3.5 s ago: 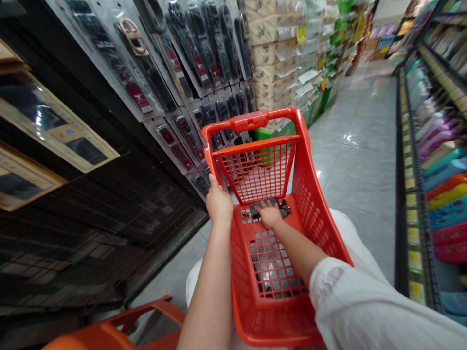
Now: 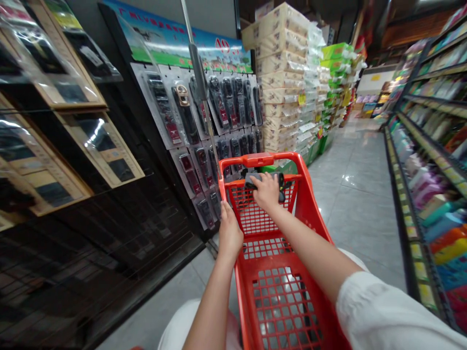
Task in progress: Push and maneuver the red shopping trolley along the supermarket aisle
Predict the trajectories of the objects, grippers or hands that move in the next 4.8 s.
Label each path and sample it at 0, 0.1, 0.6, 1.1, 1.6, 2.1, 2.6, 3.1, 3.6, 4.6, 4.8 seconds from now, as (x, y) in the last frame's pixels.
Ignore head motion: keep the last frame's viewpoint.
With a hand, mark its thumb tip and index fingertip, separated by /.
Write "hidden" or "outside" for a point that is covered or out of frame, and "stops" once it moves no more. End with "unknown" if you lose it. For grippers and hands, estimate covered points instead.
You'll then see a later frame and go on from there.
dark grey cleaning cloth: (263, 181) (244, 183) (283, 178) (241, 186) (288, 194) (252, 196) (245, 203) (246, 206) (255, 198) (285, 188) (284, 209)
left hand: (235, 226)/(225, 200) (235, 224)/(225, 199) (235, 226)/(225, 200) (234, 223)/(225, 201) (228, 216)/(219, 201) (229, 217)/(220, 201) (229, 218)/(221, 201) (229, 218)/(221, 201) (229, 217)/(221, 200) (230, 221)/(223, 195) (230, 221)/(222, 196)
right hand: (255, 189)/(250, 177) (238, 192)/(233, 180) (286, 184)/(279, 172) (231, 191)/(226, 181) (286, 206)/(295, 191) (251, 205)/(244, 193) (238, 210)/(232, 210) (241, 214)/(234, 213) (252, 203)/(245, 201) (285, 201)/(285, 186) (284, 215)/(288, 203)

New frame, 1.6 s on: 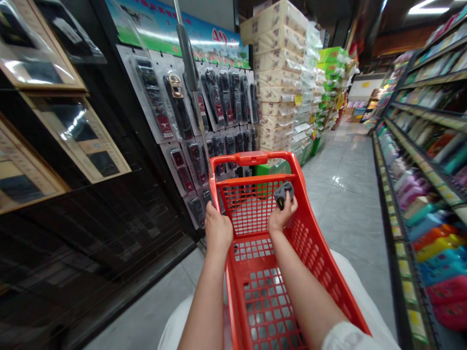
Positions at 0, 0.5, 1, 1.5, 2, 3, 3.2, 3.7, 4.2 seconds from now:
dark grey cleaning cloth: (284, 194) (247, 195) (240, 203) (240, 206) (250, 197) (280, 188) (279, 210) (268, 211) (259, 209)
right hand: (281, 206)/(290, 191) (245, 204)/(239, 192) (232, 210)/(226, 210) (235, 214)/(228, 213) (247, 203)/(239, 201) (280, 201)/(281, 186) (279, 216)/(283, 204) (272, 221)/(265, 207) (264, 218)/(254, 208)

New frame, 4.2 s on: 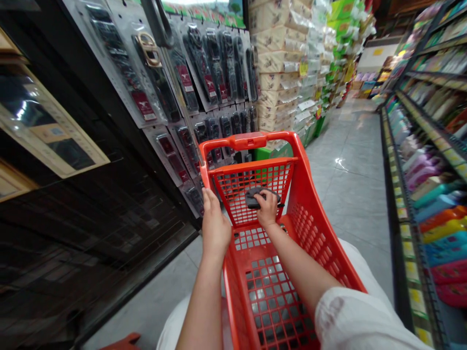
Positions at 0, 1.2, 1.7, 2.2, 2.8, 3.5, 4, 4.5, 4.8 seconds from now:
red shopping trolley: (264, 243) (264, 245) (266, 245) (266, 245) (259, 244) (257, 228) (257, 239) (261, 249) (261, 247)
dark grey cleaning cloth: (259, 197) (237, 202) (274, 219) (281, 195) (260, 203) (265, 198) (261, 203) (253, 211) (238, 191)
left hand: (220, 215)/(210, 186) (219, 214)/(210, 186) (220, 213)/(211, 186) (219, 212)/(209, 185) (216, 213)/(204, 186) (210, 209)/(200, 187) (211, 214)/(201, 188) (214, 215)/(204, 189) (215, 215)/(206, 189)
right hand: (264, 206)/(254, 197) (233, 210)/(225, 207) (269, 222)/(263, 221) (277, 188)/(281, 184) (263, 198)/(271, 192) (264, 200)/(268, 190) (266, 210)/(261, 199) (257, 214)/(245, 206) (237, 197)/(228, 188)

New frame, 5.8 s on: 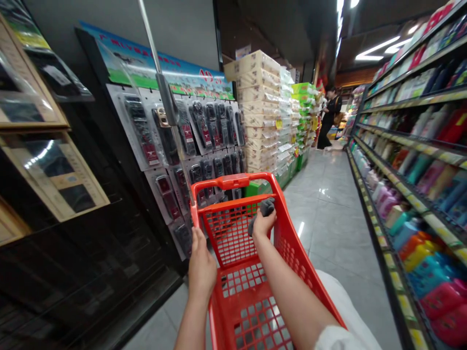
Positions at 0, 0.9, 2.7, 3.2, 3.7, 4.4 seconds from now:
red shopping trolley: (250, 274) (247, 279) (257, 296) (254, 287) (256, 296) (260, 281)
dark grey cleaning cloth: (263, 211) (224, 208) (264, 288) outside outside (337, 321)
left hand: (206, 251)/(197, 226) (206, 252)/(196, 226) (207, 255)/(198, 227) (203, 255)/(195, 228) (206, 257)/(196, 227) (218, 257)/(204, 226)
right hand: (261, 213)/(267, 209) (221, 208)/(218, 205) (264, 321)/(246, 292) outside outside (345, 341)/outside

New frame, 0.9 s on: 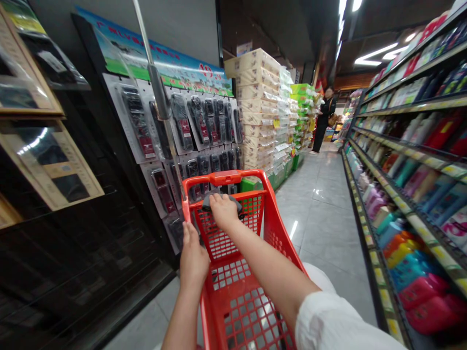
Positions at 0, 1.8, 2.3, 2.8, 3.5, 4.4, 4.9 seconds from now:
red shopping trolley: (238, 270) (247, 286) (244, 278) (246, 287) (251, 272) (249, 275) (246, 274)
dark grey cleaning cloth: (219, 203) (254, 280) outside outside (320, 310) (283, 234) (266, 201)
left hand: (200, 244)/(190, 220) (201, 247)/(192, 220) (197, 247)/(189, 221) (200, 248)/(190, 220) (211, 249)/(199, 219) (204, 251)/(197, 219) (202, 252)/(192, 220)
right hand: (216, 203)/(213, 200) (253, 311)/(237, 284) outside outside (327, 328)/(332, 341) (293, 244)/(281, 243) (273, 209)/(261, 203)

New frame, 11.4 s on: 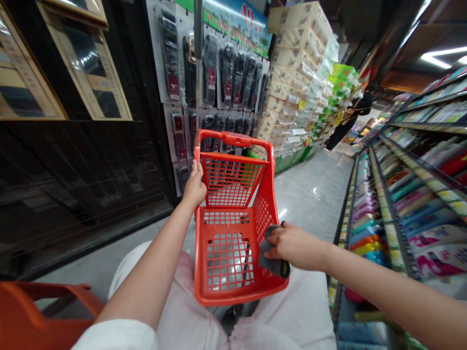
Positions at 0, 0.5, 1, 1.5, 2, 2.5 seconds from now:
red shopping trolley: (232, 216) (230, 219) (228, 203) (212, 185) (207, 189) (202, 192)
dark grey cleaning cloth: (273, 253) (264, 185) (268, 180) (246, 179) (265, 163) (285, 159)
left hand: (202, 185)/(202, 161) (197, 184)/(199, 161) (239, 199)/(235, 193) (209, 207)/(209, 215) unknown
right hand: (272, 259)/(266, 260) (267, 198)/(259, 194) (264, 188)/(261, 187) (254, 188)/(243, 177) (270, 173)/(261, 162) (289, 170)/(283, 156)

